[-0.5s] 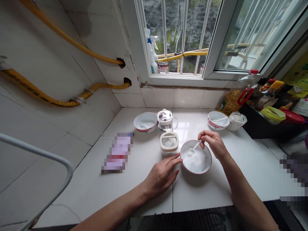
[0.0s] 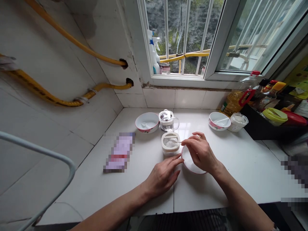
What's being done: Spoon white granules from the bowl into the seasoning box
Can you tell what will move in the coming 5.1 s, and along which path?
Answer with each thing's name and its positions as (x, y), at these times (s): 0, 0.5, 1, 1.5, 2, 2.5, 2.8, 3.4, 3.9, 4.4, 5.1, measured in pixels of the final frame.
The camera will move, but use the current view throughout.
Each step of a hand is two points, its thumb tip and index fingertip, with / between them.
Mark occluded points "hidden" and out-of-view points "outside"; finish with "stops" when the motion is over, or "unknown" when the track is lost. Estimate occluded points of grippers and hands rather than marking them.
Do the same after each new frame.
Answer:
small white plastic spoon: (178, 142) (196, 150) (194, 150) (191, 141) (186, 138) (197, 146) (195, 149) (195, 148) (193, 142) (183, 139) (193, 149)
right hand: (188, 145)/(181, 147) (202, 142)/(199, 148) (201, 141)/(198, 145) (201, 133)/(198, 135) (198, 138)/(193, 139) (203, 140)/(199, 145) (200, 142)/(195, 147) (201, 141)/(198, 145) (201, 134)/(198, 136) (195, 141)/(188, 141) (199, 142)/(196, 146)

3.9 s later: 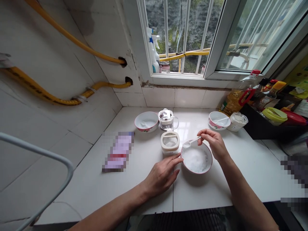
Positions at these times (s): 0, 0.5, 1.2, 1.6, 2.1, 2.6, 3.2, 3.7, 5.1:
small white plastic spoon: (192, 142) (182, 138) (192, 149) (192, 145) (180, 139) (190, 152) (193, 147) (186, 135) (194, 148)
right hand: (200, 134)/(197, 136) (194, 141)/(187, 141) (198, 142)/(195, 146) (200, 136)/(197, 139) (191, 142)/(184, 144) (195, 145)/(192, 151) (200, 139)/(197, 142) (197, 133)/(193, 134) (201, 139)/(199, 143)

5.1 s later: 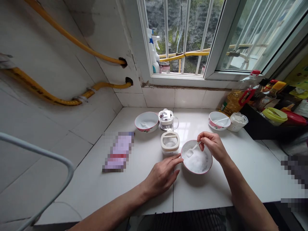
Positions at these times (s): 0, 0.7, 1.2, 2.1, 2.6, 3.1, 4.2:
small white plastic spoon: (194, 148) (178, 141) (193, 148) (190, 141) (183, 139) (196, 151) (194, 153)
right hand: (201, 139)/(199, 143) (189, 143)/(182, 145) (198, 142)/(194, 148) (199, 134)/(197, 137) (193, 140)/(188, 140) (202, 144)/(198, 149) (200, 146)/(197, 151)

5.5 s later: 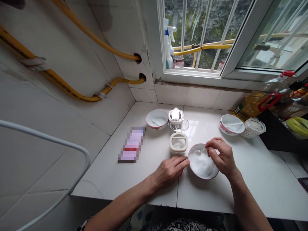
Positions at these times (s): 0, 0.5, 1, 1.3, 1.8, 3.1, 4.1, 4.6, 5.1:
small white plastic spoon: (202, 151) (200, 152) (204, 150) (203, 147) (185, 148) (197, 155) (204, 152) (200, 146) (195, 144)
right hand: (209, 147)/(205, 151) (209, 145)/(206, 149) (212, 142)/(209, 145) (212, 140)/(209, 142) (197, 152)/(187, 153) (204, 150)/(200, 155) (211, 146)/(207, 148) (209, 140)/(206, 143) (207, 144)/(203, 144)

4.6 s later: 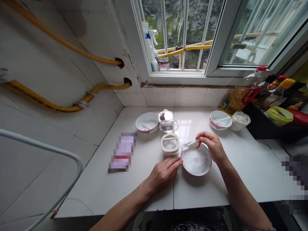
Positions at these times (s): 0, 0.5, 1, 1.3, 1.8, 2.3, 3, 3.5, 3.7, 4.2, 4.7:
small white plastic spoon: (191, 144) (185, 142) (194, 159) (195, 156) (192, 144) (181, 143) (194, 157) (195, 151) (191, 145) (179, 142) (191, 159)
right hand: (199, 137)/(196, 140) (196, 141)/(193, 141) (198, 152)/(195, 157) (200, 146)/(198, 150) (201, 136)/(199, 138) (193, 145)/(187, 147) (200, 150)/(196, 154) (202, 142)/(200, 144) (200, 138)/(198, 139) (191, 146)/(185, 147) (198, 151)/(194, 155)

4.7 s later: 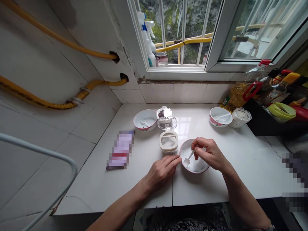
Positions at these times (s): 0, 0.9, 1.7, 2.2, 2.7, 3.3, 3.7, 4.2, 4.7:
small white plastic spoon: (190, 157) (190, 150) (193, 149) (194, 145) (177, 139) (190, 147) (189, 152) (193, 146) (188, 153)
right hand: (197, 148)/(193, 152) (196, 145)/(191, 148) (199, 142)/(196, 145) (202, 135)/(200, 138) (188, 141)/(183, 141) (196, 143)/(192, 148) (195, 145)/(192, 150) (199, 141)/(196, 144) (195, 147)/(191, 152)

